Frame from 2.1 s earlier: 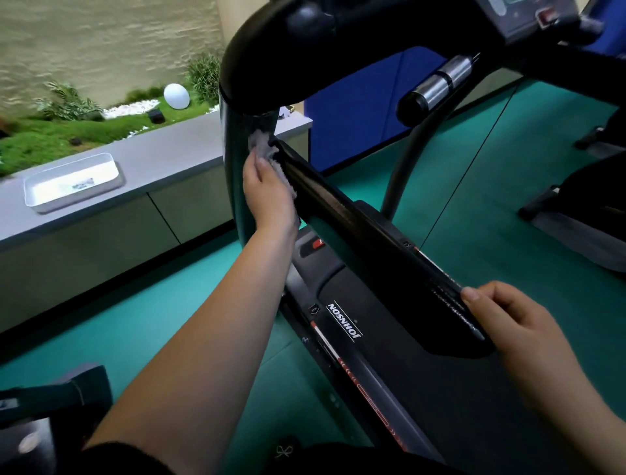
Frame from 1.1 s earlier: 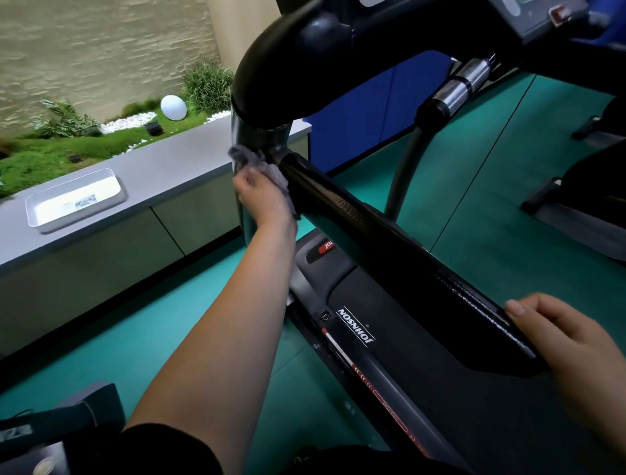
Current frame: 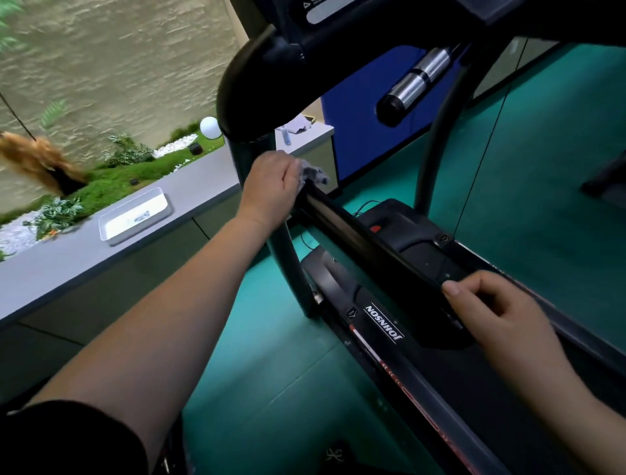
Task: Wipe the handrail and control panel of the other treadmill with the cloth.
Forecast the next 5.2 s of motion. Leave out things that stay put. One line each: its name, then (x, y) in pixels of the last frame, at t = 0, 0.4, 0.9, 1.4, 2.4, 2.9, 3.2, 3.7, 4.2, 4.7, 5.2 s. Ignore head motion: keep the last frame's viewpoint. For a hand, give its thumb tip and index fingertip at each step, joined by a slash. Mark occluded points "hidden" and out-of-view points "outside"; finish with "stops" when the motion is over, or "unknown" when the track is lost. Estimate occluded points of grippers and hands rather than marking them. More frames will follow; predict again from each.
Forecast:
grey cleaning cloth: (308, 174) (388, 235) (469, 236) (479, 298) (298, 175) (324, 203) (370, 253) (447, 329) (528, 354) (428, 263) (472, 299)
left hand: (293, 155)/(294, 178) (363, 222)/(378, 228) (379, 223)/(384, 193) (408, 269)/(369, 237) (423, 266)/(377, 237) (420, 265)/(378, 236) (402, 270)/(370, 240) (400, 263)/(362, 241) (401, 264)/(359, 243) (400, 262)/(354, 243) (434, 270)/(363, 241)
right hand: (442, 284)/(451, 311) (455, 267)/(443, 278) (503, 210)/(473, 202) (476, 295)/(487, 272) (303, 181)/(292, 174) (322, 199)/(310, 203) (367, 243)/(351, 237) (439, 302)/(416, 299) (506, 310)/(501, 326) (436, 283)/(411, 253) (466, 290)/(453, 291)

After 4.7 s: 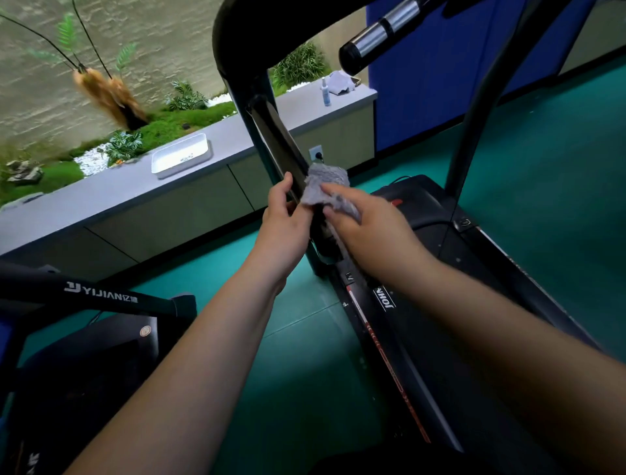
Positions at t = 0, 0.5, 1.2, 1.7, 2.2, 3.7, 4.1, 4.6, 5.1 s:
grey cleaning cloth: (326, 188) (353, 222) (395, 45) (367, 29) (370, 24) (401, 26) outside (340, 76) (429, 66)
left hand: (312, 188)/(289, 172) (317, 189)/(293, 170) (314, 145)/(275, 146) (300, 152)/(272, 142) stops
right hand: (325, 204)/(318, 180) (351, 214)/(336, 212) (397, 45)/(386, 22) (397, 44)/(374, 19) (404, 29)/(375, 21) (425, 18)/outside (405, 14)/outside (299, 52)/(327, 69) (417, 31)/(428, 52)

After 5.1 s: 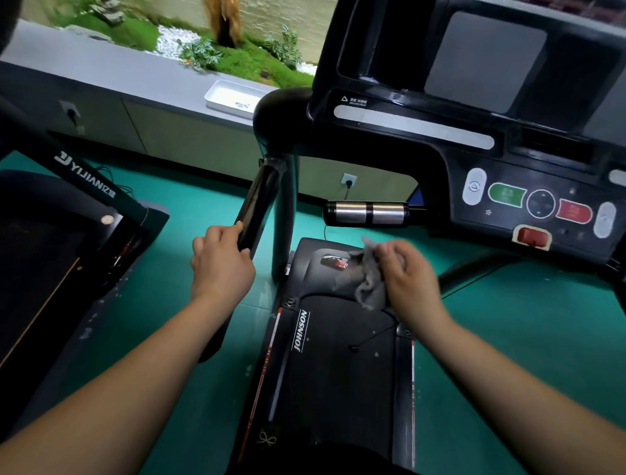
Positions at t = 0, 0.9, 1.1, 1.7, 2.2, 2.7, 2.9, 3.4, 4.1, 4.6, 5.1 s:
grey cleaning cloth: (366, 276) (328, 229) (305, 232) (317, 198) (349, 195) (449, 104) (354, 82) (408, 97) (333, 110) (393, 106) (384, 121)
left hand: (243, 247)/(235, 222) (243, 247)/(235, 222) (244, 248)/(235, 222) (243, 248)/(235, 222) (243, 248)/(235, 221) (243, 250)/(236, 225) (244, 249)/(235, 223) (243, 248)/(236, 223) (244, 246)/(235, 220) (242, 243)/(237, 221) (373, 84)/(382, 82)
right hand: (377, 245)/(376, 263) (330, 218)/(326, 221) (299, 227)/(311, 217) (310, 207)/(328, 193) (337, 205)/(354, 193) (428, 120)/(465, 89) (334, 109)/(350, 71) (386, 116)/(414, 80) (347, 155)/(329, 121) (383, 142)/(383, 121) (409, 105)/(385, 81)

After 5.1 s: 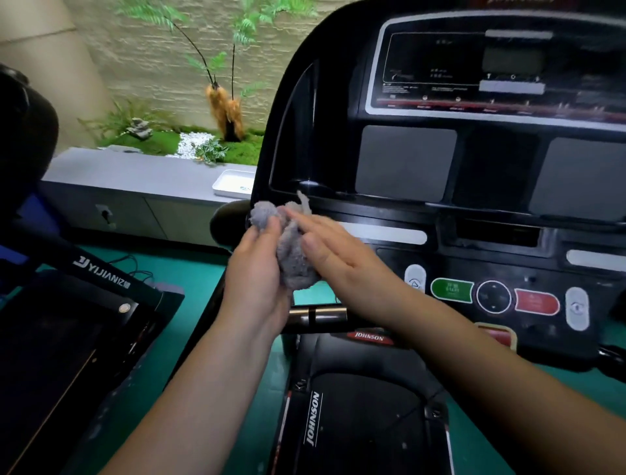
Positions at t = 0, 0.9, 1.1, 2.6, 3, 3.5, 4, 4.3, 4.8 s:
grey cleaning cloth: (290, 245) (269, 192) (278, 154) (364, 173) (322, 56) (332, 59) (327, 164) (332, 174) (320, 173)
left hand: (274, 212)/(288, 206) (269, 208)/(255, 184) (280, 168)/(260, 139) (345, 189)/(365, 178) (317, 82)/(320, 61) (339, 91)/(340, 55) (330, 171)/(325, 170) (331, 180)/(327, 187) (334, 183)/(314, 175)
right hand: (297, 236)/(285, 209) (383, 239)/(388, 218) (383, 243)/(388, 219) (385, 241)/(388, 222) (388, 240)/(389, 222) (388, 240)/(390, 223) (389, 240)/(390, 225) (390, 239)/(392, 225) (394, 237)/(393, 225)

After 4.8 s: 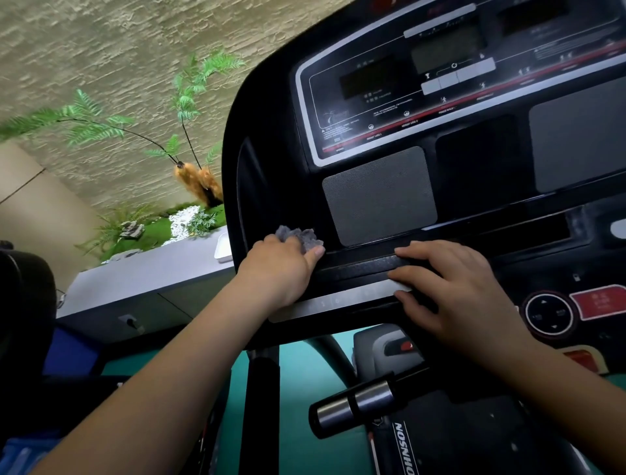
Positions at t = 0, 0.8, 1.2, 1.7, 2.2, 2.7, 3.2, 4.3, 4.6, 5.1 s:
grey cleaning cloth: (299, 238) (299, 236) (346, 244) (454, 220) outside (548, 217) (438, 167) (562, 207) outside (489, 238)
left hand: (317, 245)/(295, 240) (308, 234)/(291, 233) (340, 254)/(334, 253) (442, 233)/(443, 226) (603, 202)/(613, 177) (515, 231)/(555, 219) (434, 204)/(447, 180) (553, 212)/(561, 193) outside (465, 193)/(481, 171)
right hand: (404, 287)/(397, 272) (405, 289)/(396, 274) (403, 290)/(398, 279) (432, 316)/(423, 292) (434, 317)/(425, 291) (434, 319)/(424, 292) (436, 318)/(424, 294) (434, 318)/(423, 292) (435, 319)/(426, 292) (535, 278)/(529, 248)

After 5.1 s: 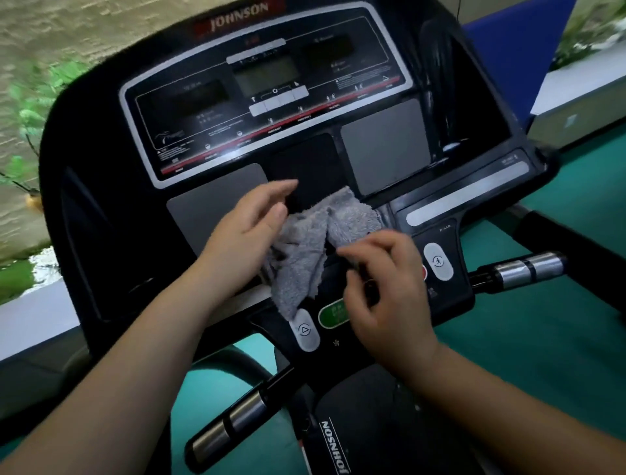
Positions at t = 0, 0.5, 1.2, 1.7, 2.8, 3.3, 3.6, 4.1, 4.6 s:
grey cleaning cloth: (315, 240) (354, 216) (398, 235) (371, 287) (382, 220) (391, 197) (480, 151) (521, 146) (516, 133)
left hand: (287, 204)/(301, 182) (233, 292)/(225, 263) (226, 292)/(223, 260) (229, 292)/(224, 263) (233, 288)/(226, 265) (363, 231)/(338, 212) stops
right hand: (350, 268)/(343, 244) (356, 217)/(362, 200) (406, 273)/(404, 234) (387, 319)/(374, 282) (395, 250)/(383, 215) (409, 217)/(394, 188) (485, 168)/(477, 148) (519, 160)/(517, 161) (518, 148)/(517, 118)

